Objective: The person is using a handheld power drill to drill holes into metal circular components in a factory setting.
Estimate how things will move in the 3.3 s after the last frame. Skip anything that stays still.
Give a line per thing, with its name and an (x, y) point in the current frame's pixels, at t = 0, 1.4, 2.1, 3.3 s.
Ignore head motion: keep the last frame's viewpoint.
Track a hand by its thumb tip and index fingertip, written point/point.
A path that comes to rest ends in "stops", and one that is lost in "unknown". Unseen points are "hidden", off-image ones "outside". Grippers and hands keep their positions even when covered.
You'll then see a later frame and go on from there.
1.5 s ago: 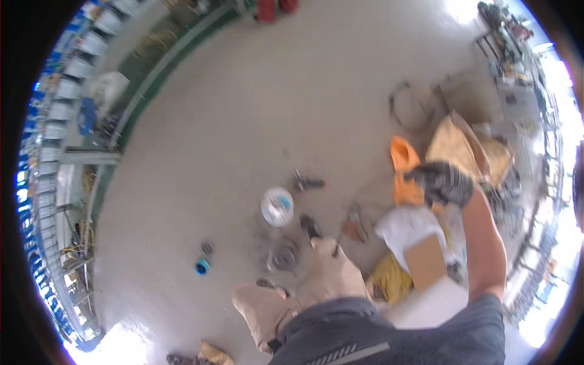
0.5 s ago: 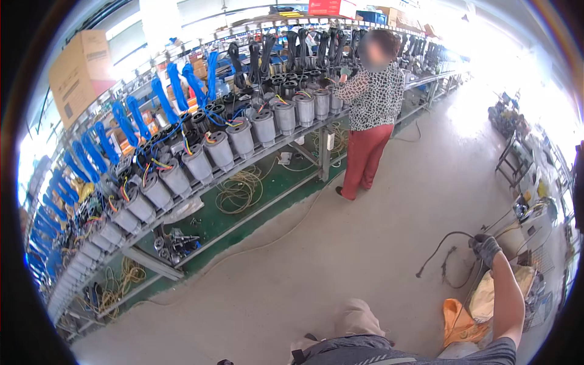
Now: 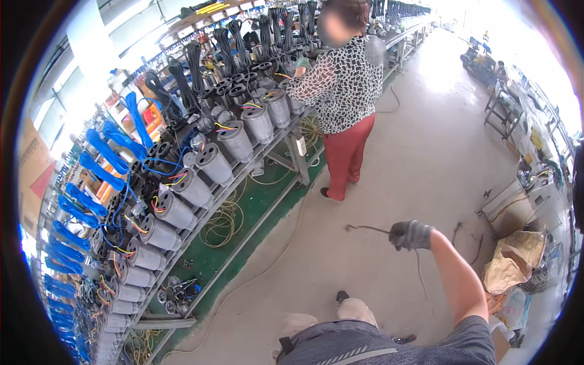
black power cord with plug: (376, 229) (293, 135) (302, 160) (304, 135)
left hand: (244, 364)/(246, 364) (211, 157)/(204, 150) (213, 171)/(203, 152) (198, 163)/(195, 162)
right hand: (394, 240)/(391, 240) (303, 159)/(303, 162) (313, 189)/(314, 194) (306, 152)/(306, 156)

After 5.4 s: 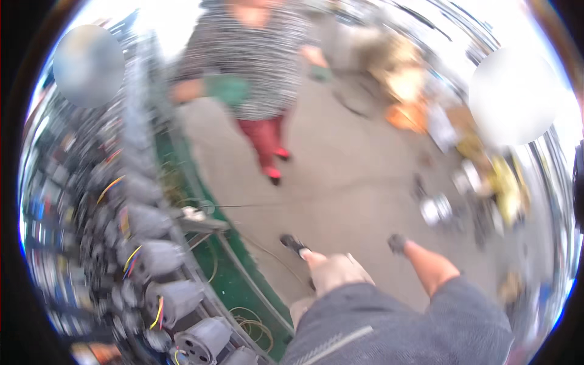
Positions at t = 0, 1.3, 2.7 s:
left hand: (210, 336)/(202, 334) (405, 195)/(400, 194) (495, 227)/(492, 227)
right hand: (390, 251)/(390, 246) (433, 297)/(429, 296) (484, 241)/(480, 241)

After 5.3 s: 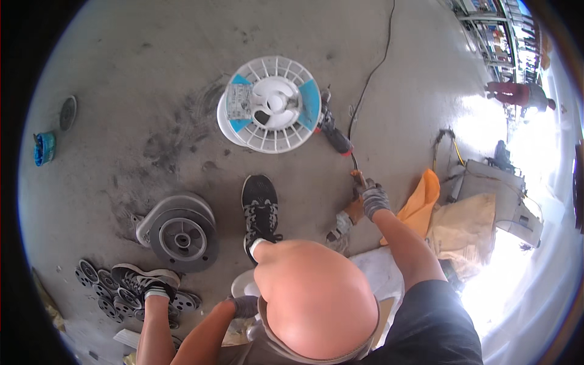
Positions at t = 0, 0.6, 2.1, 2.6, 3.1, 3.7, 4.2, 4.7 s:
orange power drill: (351, 212) (348, 211) (110, 352) outside (365, 108) (307, 182) (322, 164) (317, 164)
round metal disc with holes: (183, 240) (183, 240) (183, 240) (183, 240) (183, 240) (183, 240) (234, 207) (231, 230)
gray cast metal pump housing: (178, 233) (178, 233) (178, 233) (178, 233) (178, 233) (185, 215) (222, 195) (223, 199)
left hand: (250, 317)/(259, 312) (204, 277)/(209, 267) unknown
right hand: (362, 192)/(360, 181) (368, 188)/(372, 180) (162, 312)/(87, 281) (165, 300)/(98, 249) (415, 233)/(433, 167) (352, 250)/(332, 207) (352, 228)/(343, 187) (349, 227)/(338, 186)

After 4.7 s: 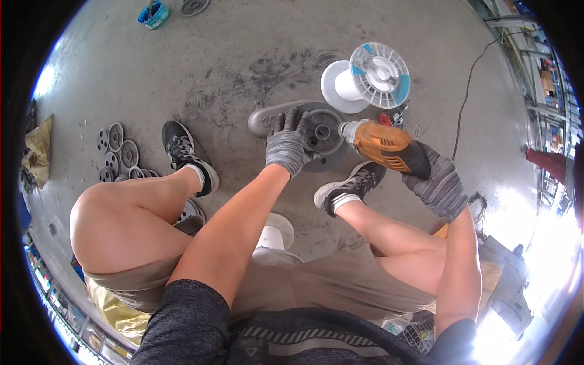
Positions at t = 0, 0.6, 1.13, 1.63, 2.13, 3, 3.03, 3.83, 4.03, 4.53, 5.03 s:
orange power drill: (385, 146) (394, 140) (382, 135) (391, 132) (393, 128) (383, 135) (383, 135) (385, 133) (375, 139) (378, 144) (383, 141)
round metal disc with holes: (322, 132) (327, 132) (318, 136) (320, 135) (325, 138) (320, 139) (319, 139) (313, 139) (312, 138) (302, 131) (297, 127)
left hand: (315, 155)/(305, 113) (316, 155)/(315, 118) (314, 157)/(305, 109) (315, 154)/(307, 108) (309, 143)/(312, 115) (313, 157)/(313, 127) (313, 156)/(314, 127) (313, 159)/(313, 120) (313, 157)/(315, 125) (319, 161)/(321, 126) (322, 158)/(322, 129)
right hand: (408, 177)/(410, 143) (412, 174)/(416, 141) (400, 166)/(401, 143) (407, 163)/(407, 146) (411, 160)/(412, 142) (399, 164)/(399, 145) (399, 164)/(398, 145) (401, 162)/(402, 149) (396, 164)/(396, 135) (401, 170)/(402, 152) (410, 165)/(408, 150)

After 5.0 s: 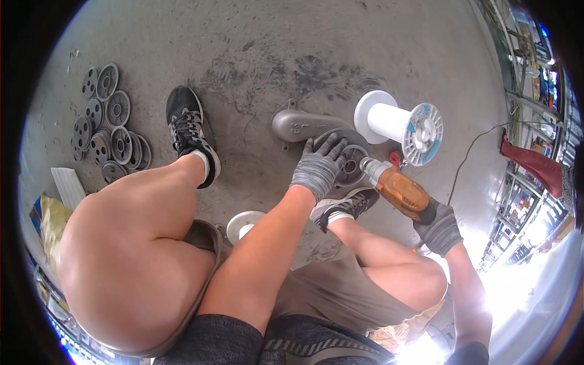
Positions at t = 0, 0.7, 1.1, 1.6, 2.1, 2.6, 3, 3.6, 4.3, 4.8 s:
orange power drill: (400, 190) (396, 191) (396, 192) (393, 192) (394, 191) (395, 191) (394, 191) (394, 191) (381, 183) (384, 183)
round metal disc with holes: (349, 166) (349, 165) (349, 165) (347, 165) (347, 165) (347, 165) (346, 165) (347, 165) (336, 157) (331, 148)
left hand: (334, 179)/(343, 151) (336, 165)/(342, 154) (334, 178)/(342, 153) (331, 179)/(339, 155) (333, 177)/(340, 152) (331, 179)/(341, 153) (330, 177)/(340, 152) (330, 179)/(339, 154) (320, 170)/(330, 152) (324, 164)/(336, 140)
right hand: (415, 219)/(416, 204) (411, 223)/(414, 207) (411, 222)/(415, 207) (410, 221)/(413, 207) (411, 219)/(414, 206) (412, 219)/(415, 206) (411, 217)/(414, 204) (410, 218)/(413, 205) (400, 214)/(405, 198) (407, 210)/(410, 198)

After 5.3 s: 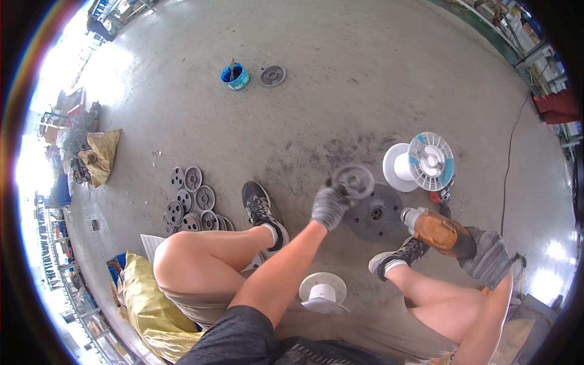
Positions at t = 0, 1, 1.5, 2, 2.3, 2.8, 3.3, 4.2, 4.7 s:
orange power drill: (439, 232) (424, 230) (425, 218) (408, 221) (435, 225) (440, 230) stops
round metal disc with holes: (353, 182) (298, 100) stops
round metal disc with holes: hidden (253, 263) (258, 262) (204, 200) (161, 135) (367, 201) (375, 203) (375, 204) (380, 209)
left hand: (348, 195)/(346, 181) (222, 227)/(224, 223) (263, 265)/(252, 249) (208, 248)/(207, 243) (147, 143)/(151, 128) (357, 193)/(360, 185) (365, 192)/(361, 185) (361, 209)/(356, 194) (362, 211)/(355, 198)
right hand: (459, 254)/(460, 233) (452, 249)/(446, 230) (450, 235)/(444, 218) (435, 236)/(433, 221) (453, 253)/(454, 232) (457, 258)/(461, 236) (458, 252)/(460, 233) stops

